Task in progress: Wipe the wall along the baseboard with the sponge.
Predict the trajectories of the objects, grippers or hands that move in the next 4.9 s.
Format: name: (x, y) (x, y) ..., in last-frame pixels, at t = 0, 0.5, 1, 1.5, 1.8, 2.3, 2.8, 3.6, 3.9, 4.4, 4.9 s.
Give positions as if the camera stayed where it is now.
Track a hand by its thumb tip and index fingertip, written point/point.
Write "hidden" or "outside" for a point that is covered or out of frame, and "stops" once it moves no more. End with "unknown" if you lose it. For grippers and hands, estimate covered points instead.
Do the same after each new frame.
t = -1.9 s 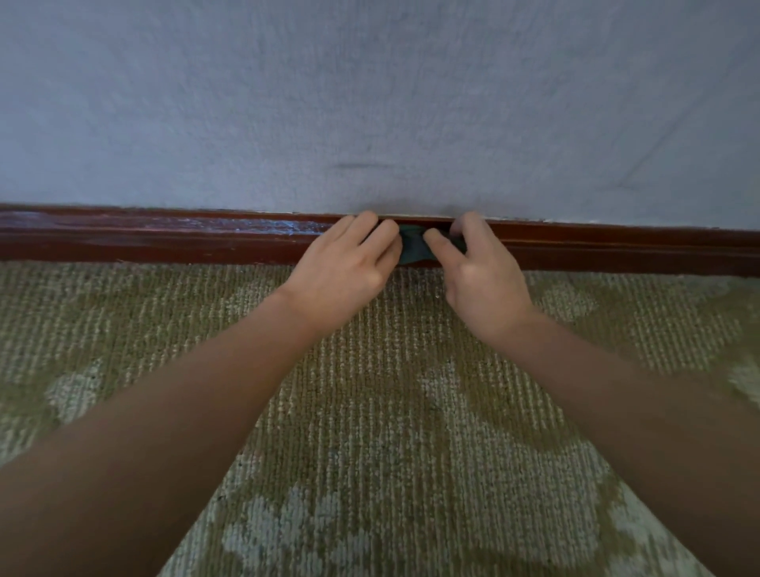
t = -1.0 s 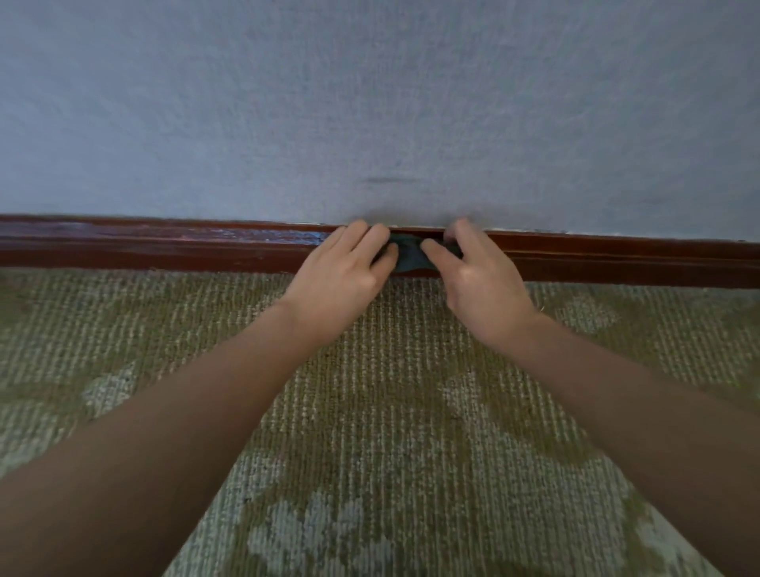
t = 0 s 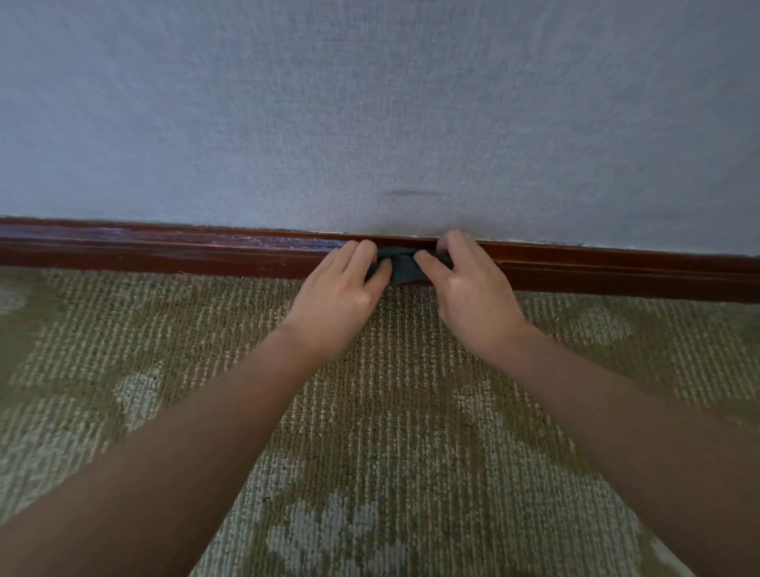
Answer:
dark green sponge cloth: (401, 265) (394, 262) (426, 264) (405, 262) (357, 263) (362, 288) (355, 255) (360, 260) (382, 261) (352, 261) (346, 258)
left hand: (359, 277)/(373, 260) (335, 283)/(359, 257) (377, 276)/(395, 256) (369, 266)/(378, 257) (320, 274)/(330, 262) (317, 302)/(329, 284) (317, 258)/(327, 246) (327, 259)/(338, 251) (354, 258)/(360, 257) (320, 255)/(330, 253) (305, 258)/(321, 250)
right hand: (449, 290)/(431, 255) (445, 290)/(426, 252) (464, 289)/(456, 258) (450, 285)/(437, 253) (399, 276)/(390, 252) (410, 315)/(392, 276) (399, 278)/(386, 248) (397, 275)/(387, 245) (419, 268)/(404, 256) (394, 269)/(380, 252) (387, 276)/(371, 251)

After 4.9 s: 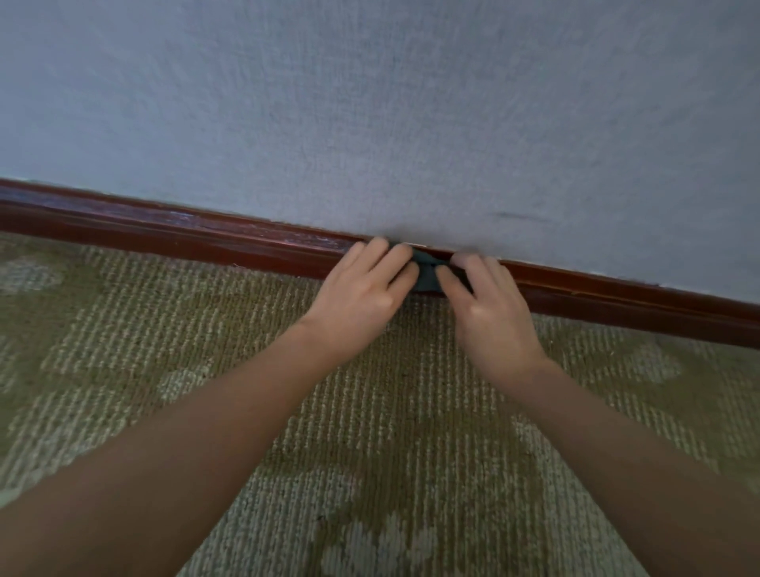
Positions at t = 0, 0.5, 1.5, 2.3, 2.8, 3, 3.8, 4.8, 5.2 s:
dark green sponge cloth: (425, 271) (417, 270) (389, 264) (379, 269) (370, 268) (360, 263) (370, 263) (343, 259) (340, 259)
left hand: (390, 268)/(400, 260) (383, 274)/(395, 262) (355, 270)/(368, 260) (335, 276)/(356, 261) (331, 265)/(345, 259) (331, 261)/(335, 260) (326, 263)/(345, 252) (304, 262)/(319, 253) (306, 257)/(315, 258)
right hand: (462, 293)/(450, 267) (457, 283)/(441, 263) (424, 276)/(414, 264) (427, 297)/(408, 266) (411, 286)/(401, 273) (398, 289)/(391, 277) (407, 268)/(396, 256) (382, 266)/(373, 266) (377, 269)/(364, 264)

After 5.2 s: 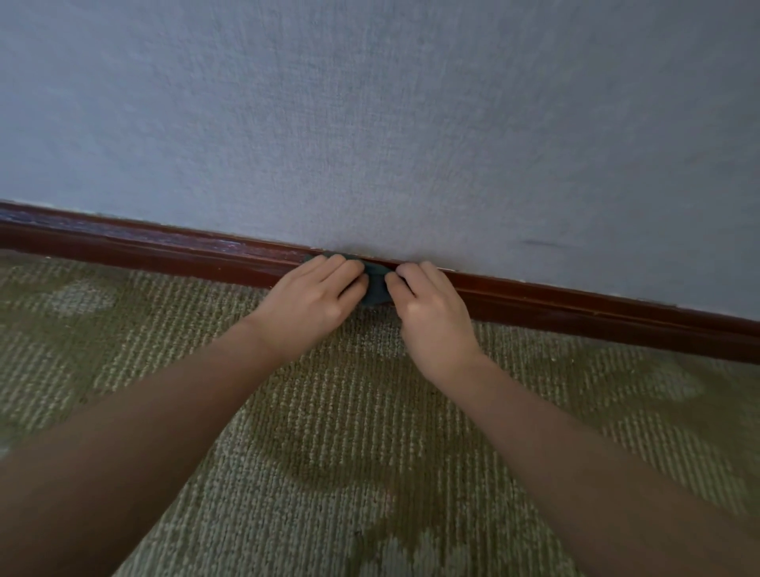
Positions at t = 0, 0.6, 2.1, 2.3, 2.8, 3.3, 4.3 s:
dark green sponge cloth: (374, 283) (374, 283) (364, 281) (354, 280) (355, 282) (372, 282) (332, 307)
left hand: (344, 282)/(350, 282) (324, 297)/(345, 288) (339, 279)/(344, 280) (323, 278)/(332, 271) (323, 279)/(333, 279) (341, 281)/(348, 285) (279, 319)/(302, 306)
right hand: (411, 293)/(396, 287) (413, 315)/(402, 290) (401, 292)/(390, 286) (387, 286)/(375, 279) (390, 290)/(380, 281) (418, 314)/(402, 290) (385, 315)/(352, 291)

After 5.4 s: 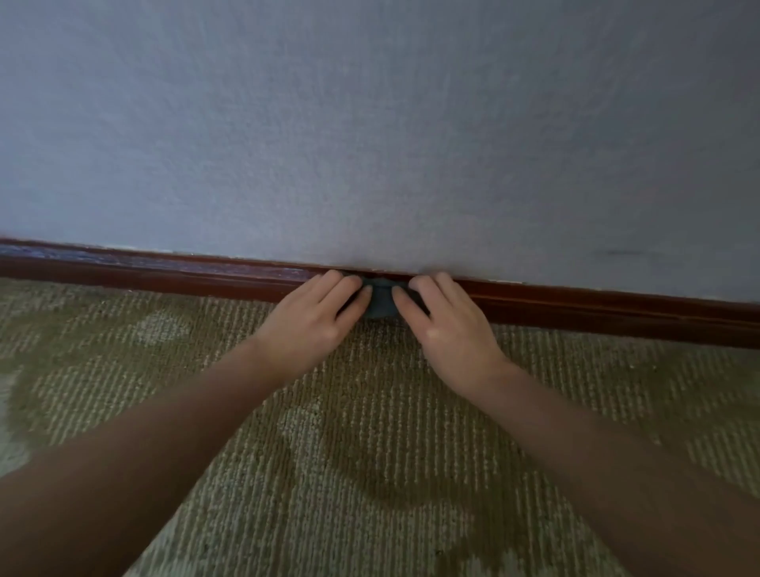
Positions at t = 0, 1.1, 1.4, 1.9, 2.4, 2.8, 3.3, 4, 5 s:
dark green sponge cloth: (380, 299) (394, 296) (362, 293) (349, 295) (322, 292) (314, 290) (320, 285) (320, 289) (277, 287)
left hand: (343, 300)/(353, 285) (355, 295)/(371, 281) (329, 283)/(339, 279) (322, 285)/(326, 284) (293, 288)/(298, 280) (280, 284)/(294, 279) (280, 284)/(300, 279) (282, 288)/(303, 281) (242, 290)/(258, 284)
right hand: (429, 307)/(410, 288) (437, 296)/(422, 280) (398, 296)/(387, 284) (382, 293)/(373, 280) (356, 294)/(350, 281) (343, 290)/(338, 281) (355, 287)/(345, 274) (355, 295)/(347, 277) (301, 291)/(301, 278)

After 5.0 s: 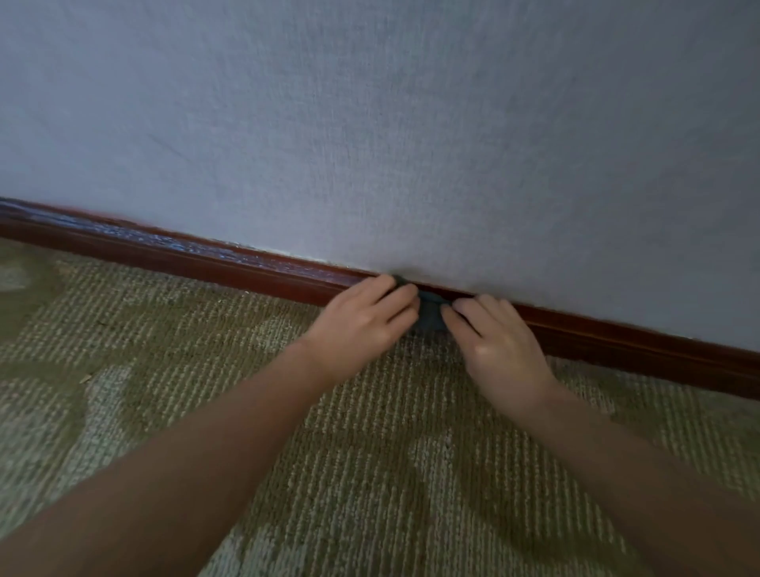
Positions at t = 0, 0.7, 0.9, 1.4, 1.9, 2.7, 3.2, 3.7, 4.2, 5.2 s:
dark green sponge cloth: (429, 312) (424, 308) (437, 312) (434, 312) (403, 302) (393, 300) (368, 297) (365, 328) (369, 324) (399, 303)
left hand: (394, 310)/(404, 306) (388, 302)/(400, 300) (407, 308)/(413, 306) (401, 306)/(407, 305) (363, 300)/(376, 291) (362, 297)/(376, 290) (337, 296)/(350, 287) (323, 327)/(340, 318) (324, 313)/(335, 311) (366, 299)/(373, 295)
right hand: (462, 319)/(451, 305) (460, 314)/(448, 301) (477, 319)/(463, 308) (466, 311)/(460, 311) (445, 316)/(437, 316) (423, 310)/(411, 300) (402, 302)/(392, 289) (421, 362)/(398, 332) (427, 349)/(403, 327) (439, 306)/(422, 292)

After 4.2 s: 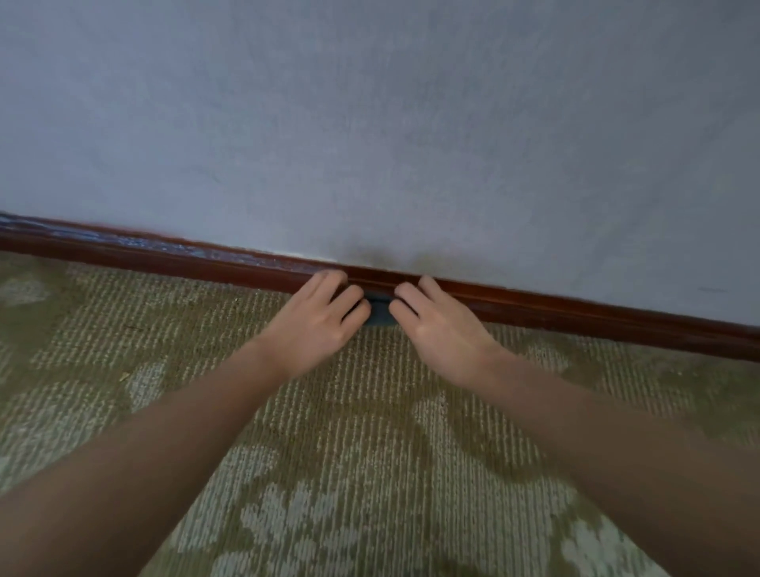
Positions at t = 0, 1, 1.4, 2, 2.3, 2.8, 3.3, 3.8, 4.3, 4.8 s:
dark green sponge cloth: (379, 312) (399, 292) (398, 292) (398, 292) (398, 293) (378, 291) (351, 283) (352, 283) (347, 287) (346, 288)
left hand: (343, 305)/(349, 303) (372, 291)/(376, 287) (373, 291)/(375, 288) (360, 313)/(375, 303) (362, 305)/(376, 300) (355, 286)/(360, 283) (325, 278)/(334, 274) (328, 280)/(336, 276) (320, 282)/(331, 276) (323, 279)/(327, 283)
right hand: (425, 328)/(406, 312) (432, 293)/(417, 282) (430, 289)/(419, 281) (426, 295)/(416, 286) (427, 294)/(415, 285) (404, 288)/(396, 281) (381, 284)/(373, 275) (383, 284)/(373, 278) (374, 285)/(369, 278) (369, 280)/(366, 274)

